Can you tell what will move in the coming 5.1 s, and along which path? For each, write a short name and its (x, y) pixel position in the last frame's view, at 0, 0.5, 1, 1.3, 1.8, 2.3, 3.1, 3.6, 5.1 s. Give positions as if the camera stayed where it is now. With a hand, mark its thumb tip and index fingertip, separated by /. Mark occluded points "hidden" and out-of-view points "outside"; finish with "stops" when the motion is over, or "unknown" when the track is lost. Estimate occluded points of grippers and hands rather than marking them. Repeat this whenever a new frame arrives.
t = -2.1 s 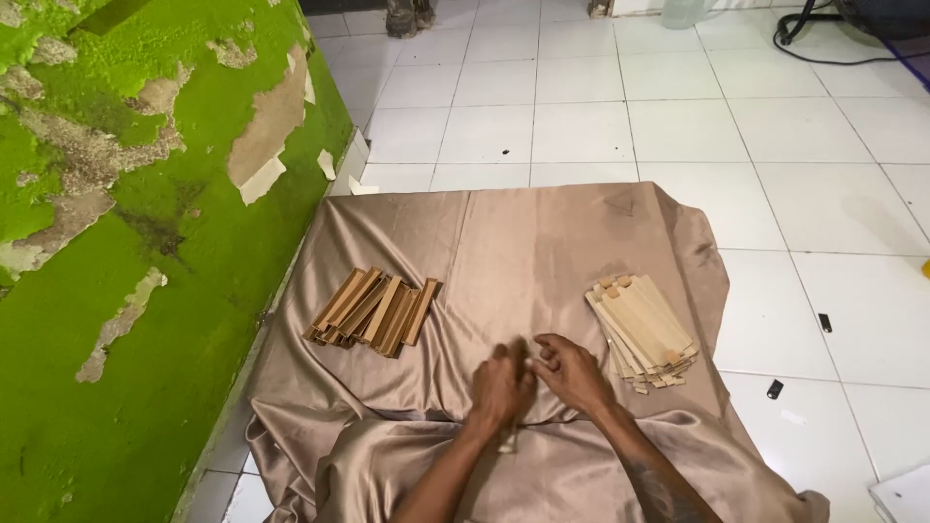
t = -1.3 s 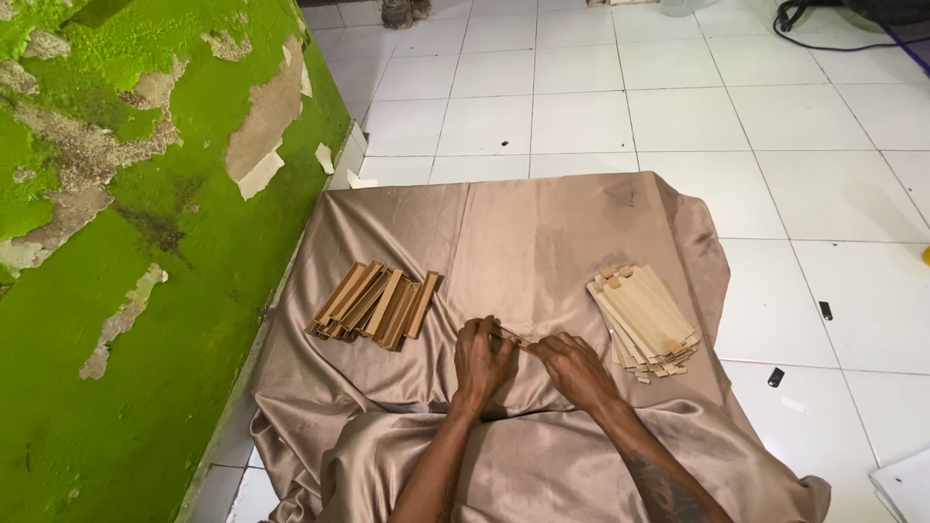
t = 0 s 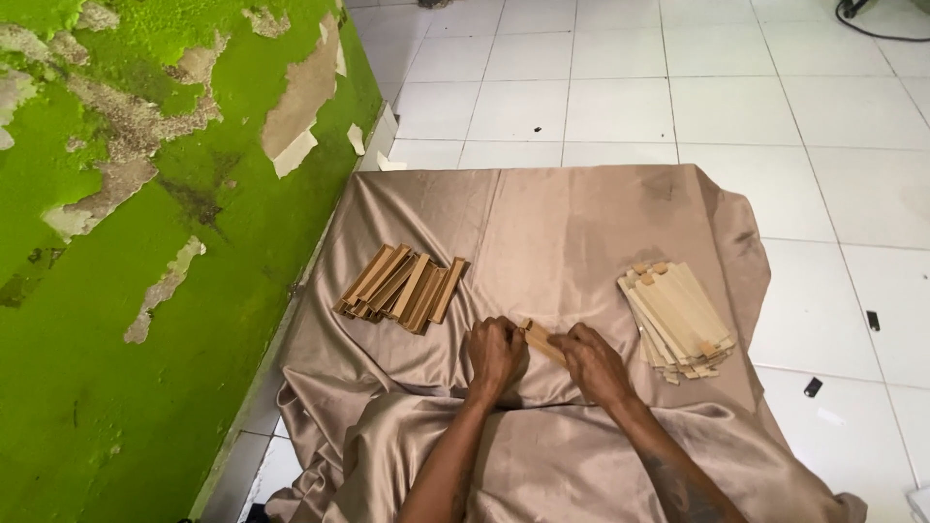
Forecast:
left hand: (521, 332)/(514, 334) (529, 337)/(524, 336) (535, 340)/(530, 338) (542, 340)/(531, 344) (539, 336)/(529, 341) (536, 331)/(534, 328) (529, 338)/(525, 338) (530, 335)/(519, 323) (529, 342)/(526, 334)
right hand: (563, 352)/(548, 344) (558, 352)/(547, 346) (555, 360)/(547, 352) (557, 360)/(545, 344) (557, 359)/(542, 337) (554, 360)/(542, 339) (555, 359)/(542, 337) (556, 359)/(542, 337) (550, 367)/(547, 352)

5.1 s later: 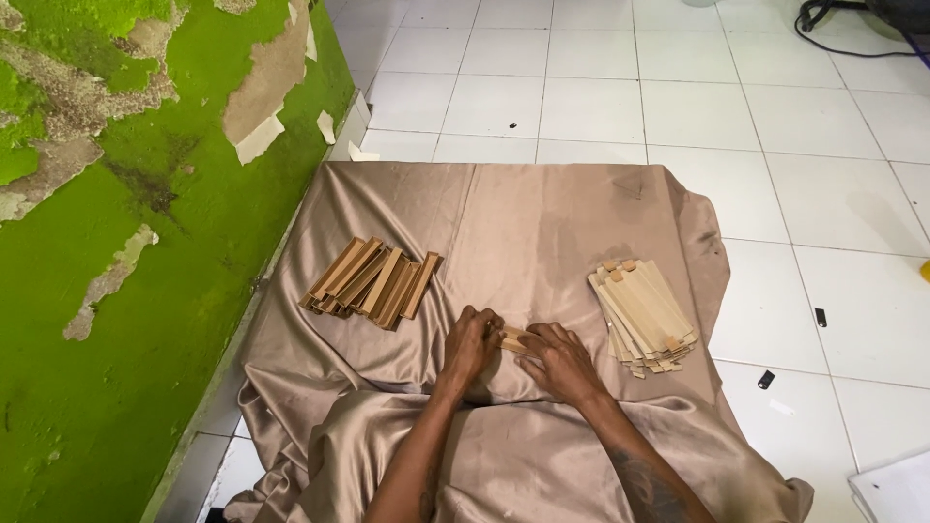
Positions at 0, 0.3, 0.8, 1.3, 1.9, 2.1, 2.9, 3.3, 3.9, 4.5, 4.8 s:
left hand: (502, 335)/(499, 328) (494, 345)/(497, 339) (500, 346)/(501, 341) (503, 339)/(503, 336) (505, 335)/(510, 327) (508, 341)/(513, 332) (507, 351)/(511, 339) (495, 345)/(499, 344) (520, 352)/(516, 340) (531, 351)/(532, 342) (531, 350)/(534, 340)
right hand: (522, 361)/(520, 345) (528, 353)/(522, 349) (525, 355)/(518, 351) (532, 353)/(514, 347) (529, 353)/(514, 348) (526, 356)/(516, 353) (526, 355)/(520, 352) (546, 352)/(546, 350) (562, 357)/(550, 343) (556, 353)/(553, 348) (557, 348)/(554, 343)

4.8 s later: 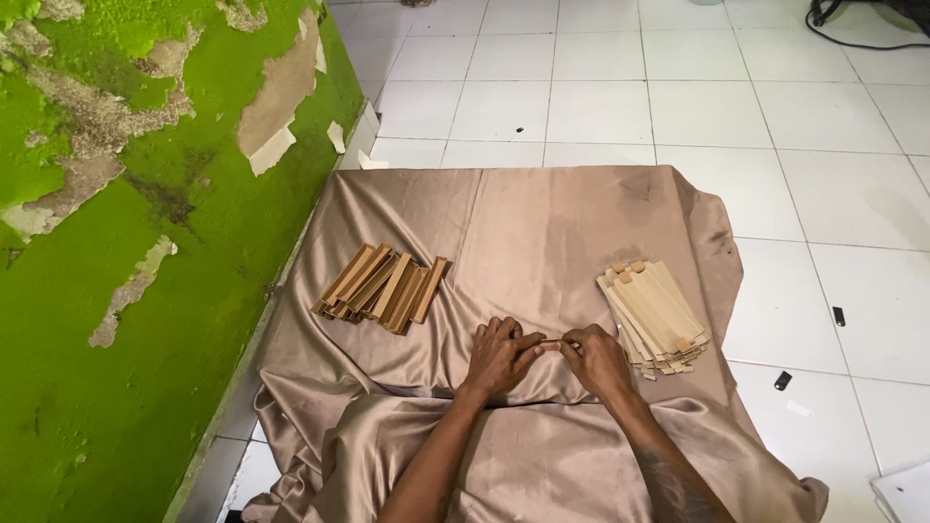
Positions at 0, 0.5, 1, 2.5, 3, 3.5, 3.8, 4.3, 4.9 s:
narrow brown cardboard box: (543, 344) (547, 349) (542, 351) (547, 357) (536, 350) (526, 350) (490, 299) (395, 282) (392, 290)
left hand: (539, 352)/(542, 342) (544, 357)/(544, 348) (542, 362)/(542, 349) (548, 367)/(548, 352) (507, 353)/(511, 342) (501, 350)/(498, 342) (467, 327)/(469, 319) (434, 309)/(409, 282) (498, 338)/(490, 319)
right hand: (566, 350)/(563, 345) (570, 349)/(563, 330) (567, 349)/(564, 338) (569, 366)/(565, 364) (564, 367)/(561, 357) (560, 360)/(557, 353) (568, 352)/(565, 322) (623, 346)/(631, 317) (650, 338)/(655, 340)

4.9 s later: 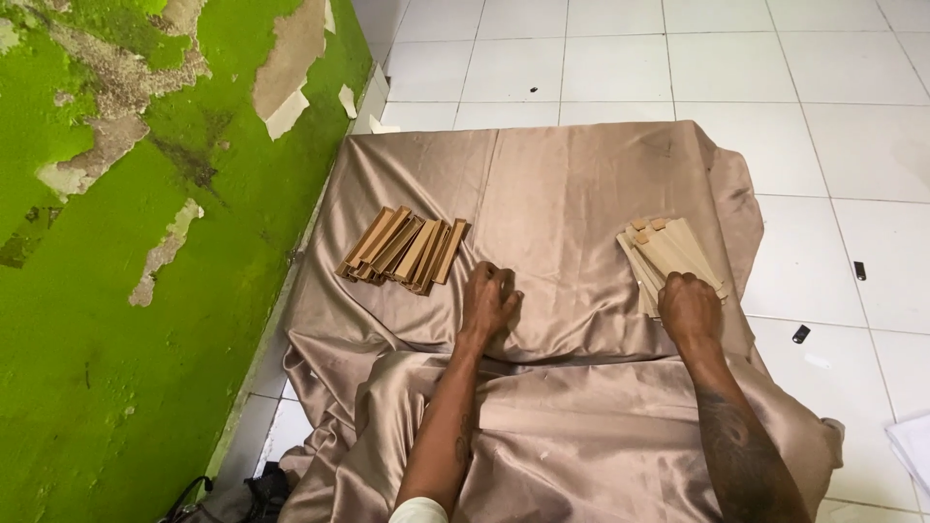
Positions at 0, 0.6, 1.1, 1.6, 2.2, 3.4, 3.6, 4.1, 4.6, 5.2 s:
pale cardboard box blank: (679, 264) (565, 303) (552, 301) (561, 300) (561, 298) (562, 292) (559, 291) (558, 299) (566, 316) (559, 323)
left hand: (519, 294)/(511, 277) (542, 328)/(541, 322) (522, 314)/(527, 302) (536, 313)/(541, 308) (542, 311)/(546, 308) (548, 311)/(548, 306) (548, 317)/(548, 306) (568, 314)/(526, 291) (554, 312)/(561, 307) (555, 327)/(545, 320)
right hand: (670, 292)/(675, 294) (588, 329)/(581, 324) (593, 321)/(584, 315) (596, 319)/(588, 315) (590, 322)/(579, 316) (574, 323)/(566, 313) (569, 321)/(565, 313) (567, 346)/(565, 326) (576, 334)/(571, 330) (572, 334)/(565, 331)

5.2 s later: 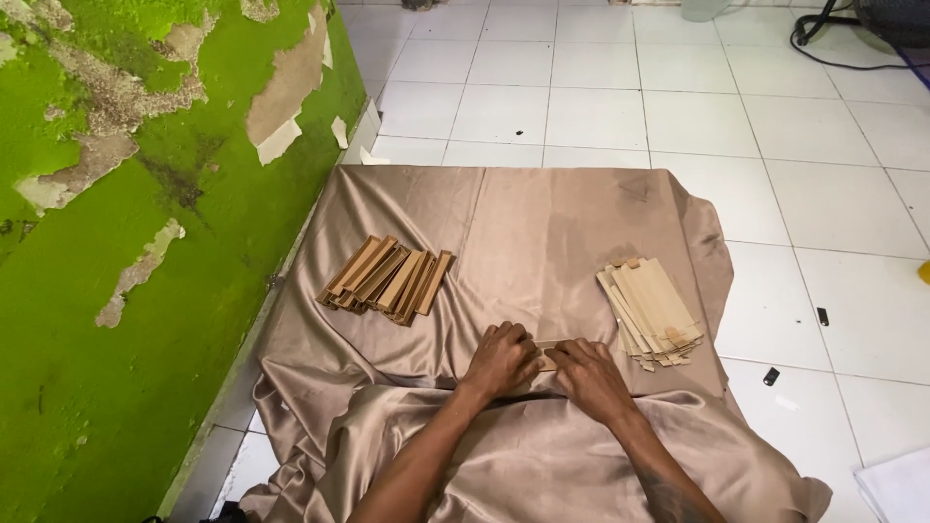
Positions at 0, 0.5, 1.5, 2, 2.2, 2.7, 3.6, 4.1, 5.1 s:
pale cardboard box blank: (545, 357) (549, 332) (551, 334) (552, 324) (554, 323) (550, 335) (548, 339) (550, 345) (545, 365)
left hand: (540, 362)/(530, 355) (536, 351)/(535, 347) (528, 353)/(525, 346) (530, 345)/(528, 337) (532, 345)/(529, 340) (532, 348)/(527, 344) (519, 347)/(518, 342) (518, 348)/(518, 341) (530, 367)/(529, 359)
right hand: (558, 369)/(551, 366) (561, 359)/(555, 353) (573, 355)/(557, 343) (569, 352)/(562, 341) (574, 352)/(563, 340) (561, 360)/(562, 349) (571, 350)/(576, 349) (574, 351)/(583, 337) (567, 371)/(560, 360)

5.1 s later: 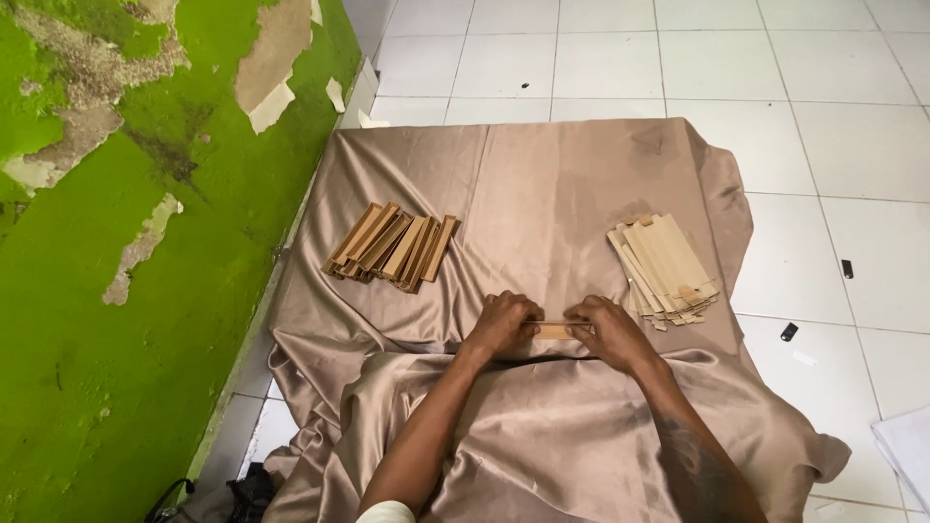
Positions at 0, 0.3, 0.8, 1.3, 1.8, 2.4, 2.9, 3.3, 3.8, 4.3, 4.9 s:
pale cardboard box blank: (554, 328) (560, 311) (556, 317) (556, 333) (553, 319) (561, 326) (549, 318) (548, 314) (548, 312) (547, 308) (553, 326)
left hand: (538, 331)/(537, 323) (537, 309)/(538, 309) (530, 321)/(531, 315) (545, 344)/(549, 322) (554, 336)/(556, 313) (559, 338)/(559, 313) (535, 335)/(541, 322) (540, 360)/(543, 315) (545, 351)/(544, 310) (547, 349)/(542, 312) (549, 367)/(546, 290)
right hand: (575, 335)/(568, 324) (576, 314)/(572, 313) (554, 349)/(557, 315) (551, 345)/(560, 329) (546, 355)/(552, 325) (556, 354)/(570, 329) (569, 341)/(557, 332) (559, 388)/(551, 327) (556, 356)/(553, 324) (552, 342)/(553, 321) (551, 322)/(563, 283)

